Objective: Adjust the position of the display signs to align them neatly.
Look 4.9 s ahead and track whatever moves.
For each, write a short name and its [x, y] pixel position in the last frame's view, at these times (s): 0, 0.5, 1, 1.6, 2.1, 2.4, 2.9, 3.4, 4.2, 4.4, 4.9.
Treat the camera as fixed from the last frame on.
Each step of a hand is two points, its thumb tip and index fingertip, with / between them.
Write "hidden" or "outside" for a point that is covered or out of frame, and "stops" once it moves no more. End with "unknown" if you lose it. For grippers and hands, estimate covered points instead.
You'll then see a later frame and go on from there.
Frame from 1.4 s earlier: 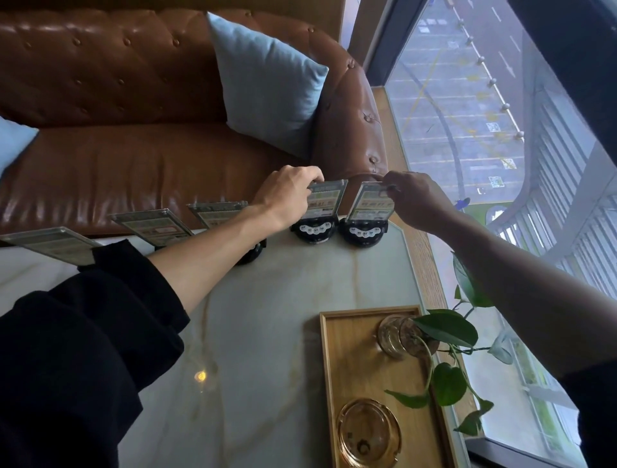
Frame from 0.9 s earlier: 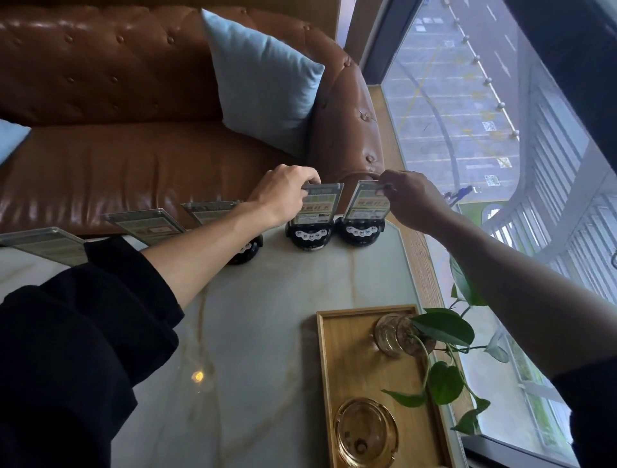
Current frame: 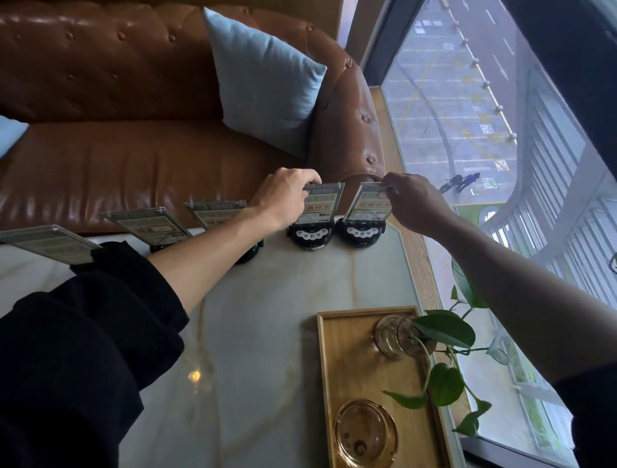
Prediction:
acrylic display sign with black base: [366, 213] [377, 206] stops
acrylic display sign with black base: [316, 214] [296, 214] stops
acrylic display sign with black base: [223, 217] [223, 217] [174, 240] [215, 225] [228, 225] [205, 226] stops
acrylic display sign with black base: [152, 229] [152, 229] [152, 229] [152, 229] [152, 229] [152, 229] [129, 243] [151, 231] [147, 232] [146, 232] [140, 233]
left hand: [304, 192]/[318, 188] [291, 184]/[296, 162] [199, 218]/[204, 205] [222, 196]/[234, 193] [220, 204]/[229, 198] [171, 218]/[174, 194] [114, 218]/[128, 212] [145, 206]/[157, 200] [145, 205]/[161, 200] [147, 204]/[162, 200] [133, 206]/[142, 188]
right hand: [397, 189]/[383, 186] [384, 186]/[379, 162] [235, 208]/[238, 202] [268, 190]/[263, 191] [271, 192]/[267, 193] [244, 198]/[246, 177] [161, 214]/[163, 212] [188, 197]/[183, 199] [194, 198]/[190, 200] [192, 198]/[188, 201] [197, 202]/[194, 199]

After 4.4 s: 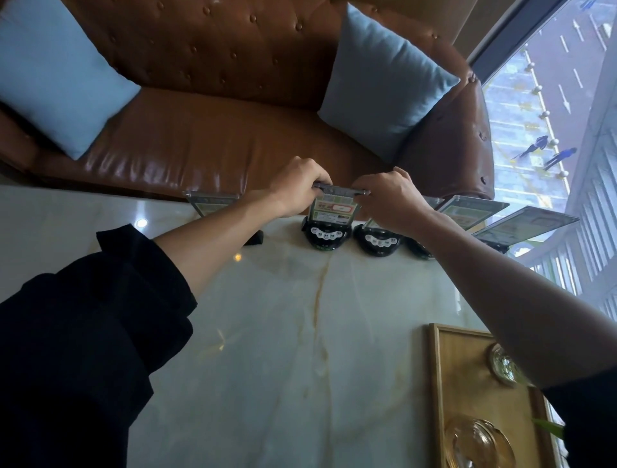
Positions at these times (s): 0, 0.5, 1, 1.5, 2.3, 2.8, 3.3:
acrylic display sign with black base: [332, 217] [332, 218] [291, 219] stops
acrylic display sign with black base: [219, 207] [219, 207] [227, 220] [226, 228] [242, 219] [272, 213] [275, 211]
left hand: [320, 189]/[330, 188] [313, 190]/[318, 173] [197, 188]/[195, 195] [222, 204]/[209, 193] [216, 195]/[222, 190] [249, 190]/[256, 184] [254, 189]/[260, 184]
right hand: [360, 191]/[350, 193] [362, 196]/[355, 192] [228, 203]/[227, 193] [242, 213]/[220, 213] [253, 188]/[258, 185] [283, 180]/[286, 178] [285, 181]/[288, 178]

